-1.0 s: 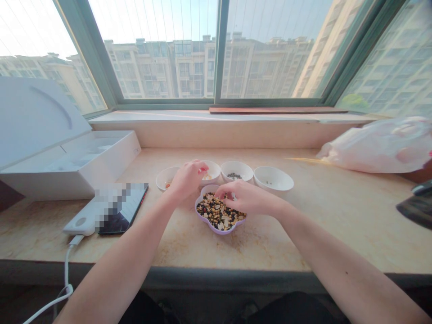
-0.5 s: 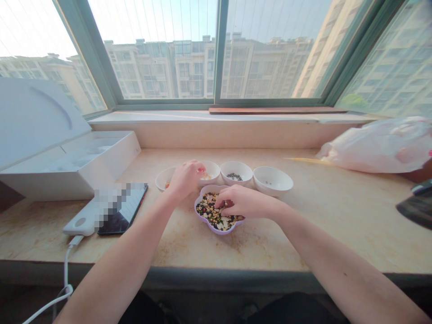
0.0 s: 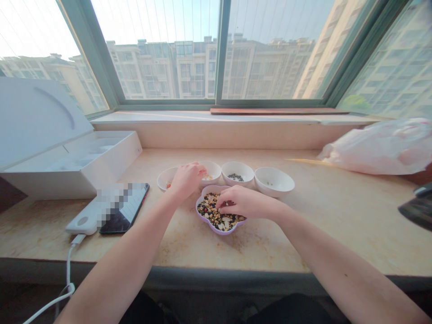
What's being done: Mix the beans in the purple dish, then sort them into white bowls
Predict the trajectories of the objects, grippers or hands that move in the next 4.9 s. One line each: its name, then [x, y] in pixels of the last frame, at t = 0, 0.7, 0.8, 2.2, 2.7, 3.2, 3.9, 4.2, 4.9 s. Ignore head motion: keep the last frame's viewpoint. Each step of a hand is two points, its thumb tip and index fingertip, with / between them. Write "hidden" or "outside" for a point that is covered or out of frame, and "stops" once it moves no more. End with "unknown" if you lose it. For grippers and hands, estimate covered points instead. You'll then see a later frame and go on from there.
pale flat seed: [219, 209] [224, 181] [225, 181] hidden hidden hidden hidden hidden hidden
small green bean: hidden hidden hidden [222, 203] [224, 189] [239, 168] [266, 176] hidden hidden
yellow bean: hidden hidden hidden hidden hidden hidden hidden [230, 209] [206, 174]
left hand: [203, 173]/[204, 179] [222, 181]/[223, 189] [224, 183]/[225, 188] [186, 174]/[185, 179] [204, 176]/[207, 182] [222, 201]/[223, 204] [230, 211]/[232, 216] [230, 211]/[233, 214] [203, 173]/[204, 177]
right hand: [220, 211]/[217, 215] [219, 185]/[223, 181] [219, 183]/[225, 179] [226, 205]/[215, 207] [222, 189]/[221, 184] [236, 166]/[238, 162] [272, 181]/[264, 178] [270, 181]/[264, 178] [236, 180]/[234, 180]

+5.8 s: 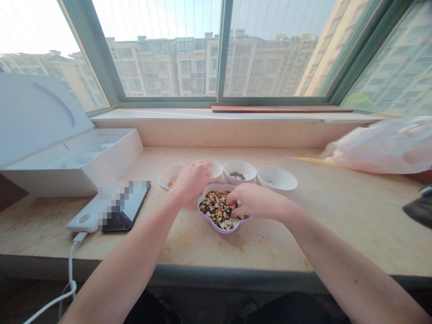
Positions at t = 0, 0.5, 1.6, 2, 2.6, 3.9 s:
pale flat seed: hidden [228, 209] [231, 180] [217, 171] hidden hidden
left hand: [208, 173]/[212, 170] [206, 173]/[211, 170] [233, 181]/[235, 185] [213, 173]/[218, 176] [179, 178]/[180, 182] [191, 168]/[192, 171]
right hand: [234, 212]/[237, 216] [231, 210]/[232, 216] [223, 179]/[238, 175] [226, 192]/[226, 189] [218, 218]/[219, 215] [218, 209]/[217, 210]

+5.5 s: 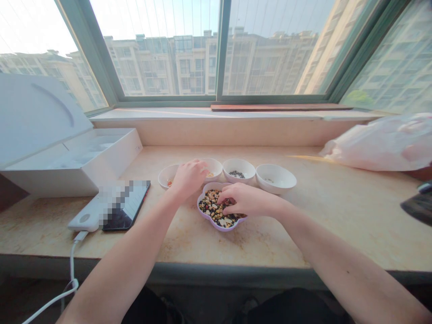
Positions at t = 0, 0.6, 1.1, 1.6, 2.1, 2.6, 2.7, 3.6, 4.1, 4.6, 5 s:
black bean: hidden [221, 208] [219, 185] [238, 168] hidden hidden hidden hidden hidden hidden hidden
black bean: hidden hidden hidden hidden hidden hidden [231, 204] [237, 184] [230, 176] [236, 169] hidden
left hand: [206, 170]/[207, 172] [206, 171]/[208, 172] [210, 171]/[213, 175] [223, 195]/[228, 199] [229, 210]/[237, 212] [226, 204]/[235, 212] [225, 203]/[235, 211] [225, 188]/[238, 190] [229, 178]/[238, 174] [225, 201]/[229, 199] [222, 210]/[230, 211]
right hand: [224, 213]/[222, 214] [223, 208]/[219, 212] [222, 188]/[217, 191] [239, 168]/[237, 169] [241, 169]/[239, 167] [239, 170]/[238, 169] [239, 170]/[238, 169] [238, 168]/[235, 167] [223, 182]/[226, 187] [236, 169]/[235, 171] [241, 169]/[235, 171]

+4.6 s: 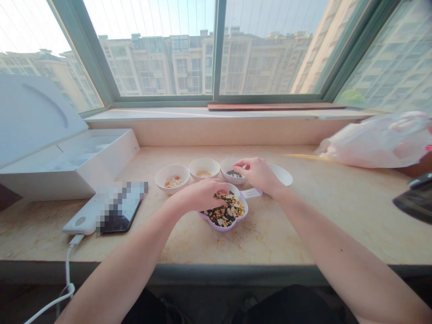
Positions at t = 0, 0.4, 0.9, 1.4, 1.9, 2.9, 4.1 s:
black bean: hidden hidden [227, 198] [225, 174] [226, 171] hidden hidden
left hand: [222, 201]/[227, 199] [220, 209]/[228, 210] [219, 202]/[228, 206] [223, 175]/[228, 175] [224, 176]/[230, 169] [221, 197]/[227, 204] [174, 185]/[178, 189]
right hand: [234, 168]/[232, 170] [238, 169]/[233, 170] [235, 170]/[233, 170] [223, 177]/[222, 183] [221, 172]/[222, 181] [235, 171]/[232, 168] [219, 213]/[213, 211]

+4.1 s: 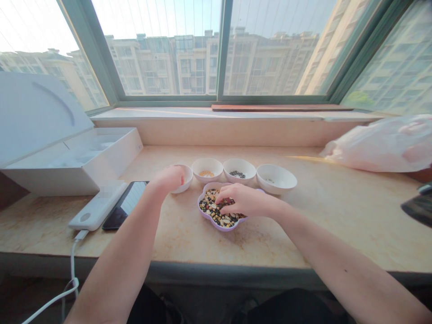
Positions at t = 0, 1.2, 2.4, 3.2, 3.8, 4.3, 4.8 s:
black bean: hidden hidden hidden [219, 205] [226, 176] hidden hidden
left hand: [177, 185]/[181, 189] [186, 176]/[185, 182] [206, 170]/[205, 176] [209, 171]/[211, 172] [215, 179]/[220, 183] [225, 205]/[232, 210] [227, 204]/[231, 210]

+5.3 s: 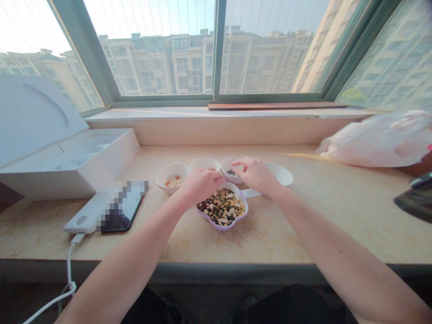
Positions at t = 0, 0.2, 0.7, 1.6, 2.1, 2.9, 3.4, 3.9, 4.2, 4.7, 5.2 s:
yellow bean: [222, 181] [207, 169] hidden hidden hidden hidden hidden hidden hidden hidden hidden
black bean: hidden hidden hidden [215, 198] [233, 170] hidden hidden hidden hidden hidden hidden
yellow bean: hidden hidden hidden hidden hidden [225, 203] [217, 177] hidden hidden hidden hidden
yellow bean: hidden hidden hidden hidden hidden hidden hidden hidden hidden [217, 204] [222, 177]
left hand: [222, 180]/[220, 188] [205, 169]/[205, 175] [204, 169]/[205, 169] [205, 171]/[209, 171] [219, 196]/[225, 201] [221, 202]/[225, 208] [216, 180]/[217, 183] [201, 170]/[202, 175] [201, 170]/[204, 172] [202, 172]/[206, 174] [225, 176]/[228, 180]
right hand: [234, 169]/[230, 168] [228, 180]/[221, 182] [217, 212]/[210, 209] [214, 199]/[217, 204] [235, 170]/[228, 172] [238, 169]/[231, 169] [231, 174]/[224, 175] [220, 214]/[215, 209] [220, 206]/[215, 210] [218, 205]/[218, 207] [220, 178]/[221, 182]

